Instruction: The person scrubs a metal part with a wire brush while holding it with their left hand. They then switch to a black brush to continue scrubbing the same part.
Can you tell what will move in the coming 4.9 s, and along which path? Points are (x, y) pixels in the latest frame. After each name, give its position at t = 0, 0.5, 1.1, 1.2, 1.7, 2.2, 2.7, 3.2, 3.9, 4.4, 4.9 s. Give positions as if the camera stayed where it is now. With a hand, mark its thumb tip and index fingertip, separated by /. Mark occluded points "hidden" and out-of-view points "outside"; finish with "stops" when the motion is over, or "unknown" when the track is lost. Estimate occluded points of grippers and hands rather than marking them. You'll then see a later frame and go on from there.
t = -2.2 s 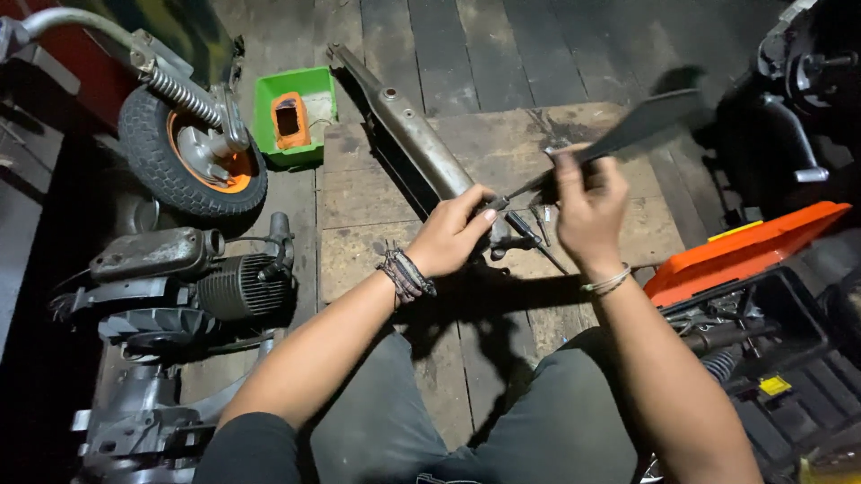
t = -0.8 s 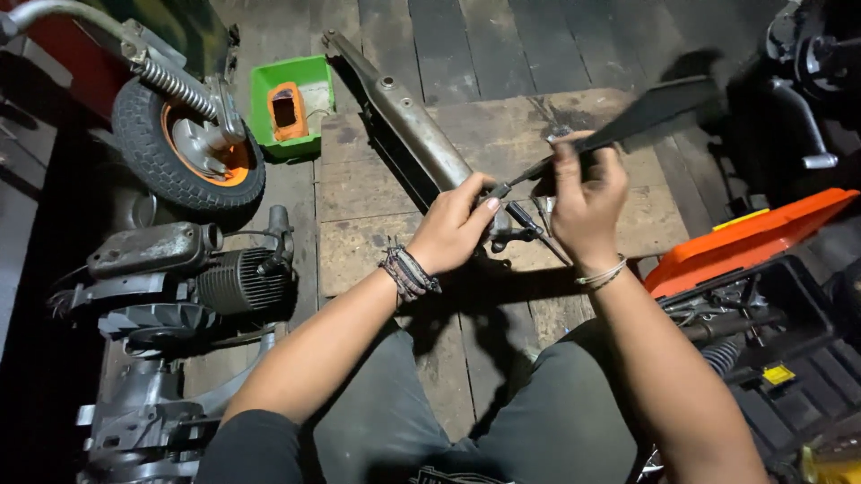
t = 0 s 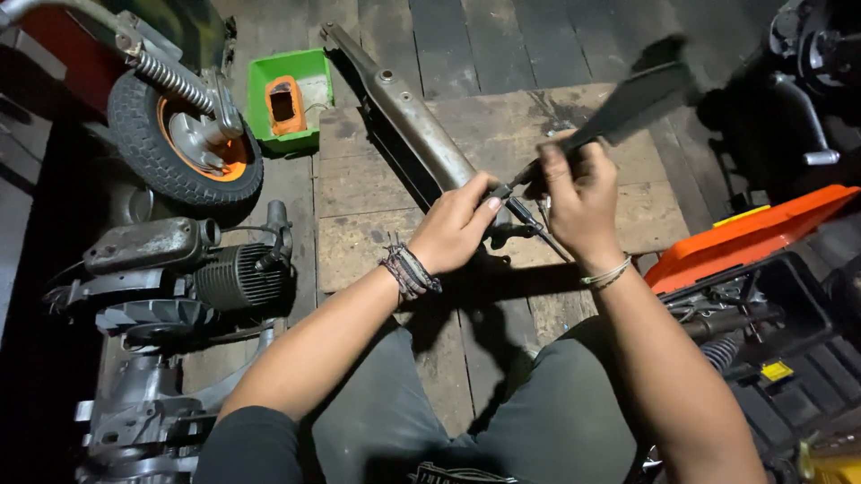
black wire brush: (608, 118) (609, 120) (598, 129) (611, 128) (608, 126) (617, 127) (619, 122) (629, 119) (614, 119) (602, 119) (606, 123)
right hand: (544, 148)/(543, 151) (545, 148)/(540, 149) (540, 156)/(535, 163) (550, 151)/(545, 152) (549, 148)/(545, 150) (558, 147)/(552, 151) (563, 144)/(556, 148) (580, 138)/(573, 143) (562, 143)/(556, 149) (548, 147)/(544, 153) (553, 144)/(545, 151)

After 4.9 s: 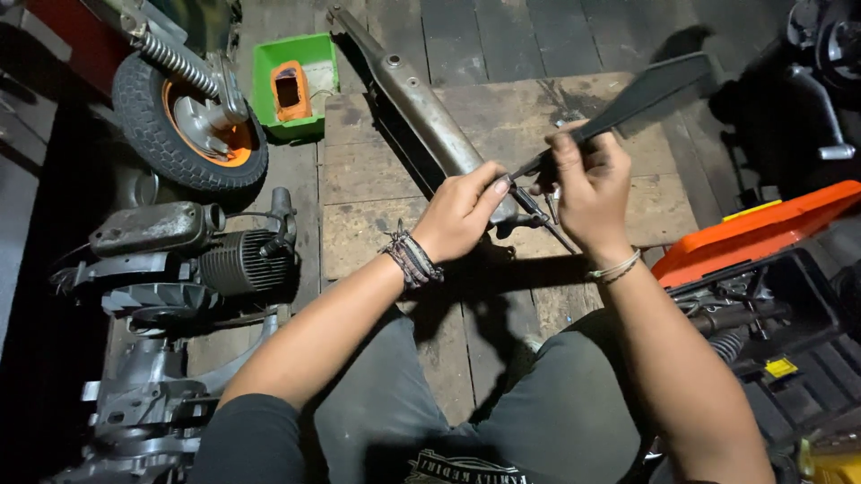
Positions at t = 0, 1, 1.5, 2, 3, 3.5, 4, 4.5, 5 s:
right hand: (565, 132)/(557, 139) (582, 129)/(575, 133) (580, 131)/(571, 136) (572, 133)/(563, 138) (581, 129)/(574, 133) (579, 128)/(570, 132) (570, 132)/(562, 135) (561, 137)/(556, 146) (544, 142)/(543, 146)

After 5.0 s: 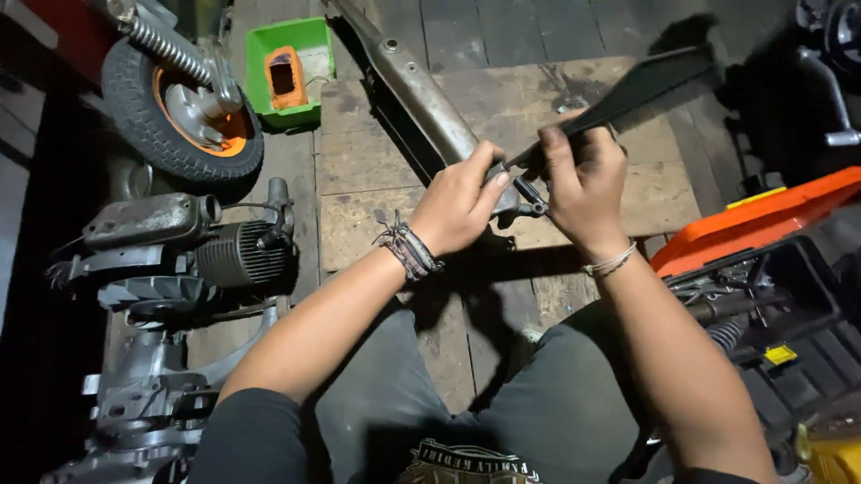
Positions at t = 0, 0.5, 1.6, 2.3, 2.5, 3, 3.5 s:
black wire brush: (613, 104) (616, 110) (633, 102) (637, 105) (631, 103) (645, 95) (642, 99)
left hand: (505, 178)/(504, 166) (505, 180)/(504, 167) (507, 178)/(507, 169) (503, 178)/(503, 170) (508, 178)/(510, 170) (501, 168)/(514, 156) (506, 169)/(516, 152)
right hand: (547, 128)/(547, 132) (547, 132)/(548, 135) (572, 116)/(565, 121) (580, 120)/(574, 121) (569, 122)/(572, 118) (559, 129)/(565, 116) (554, 134)/(557, 126)

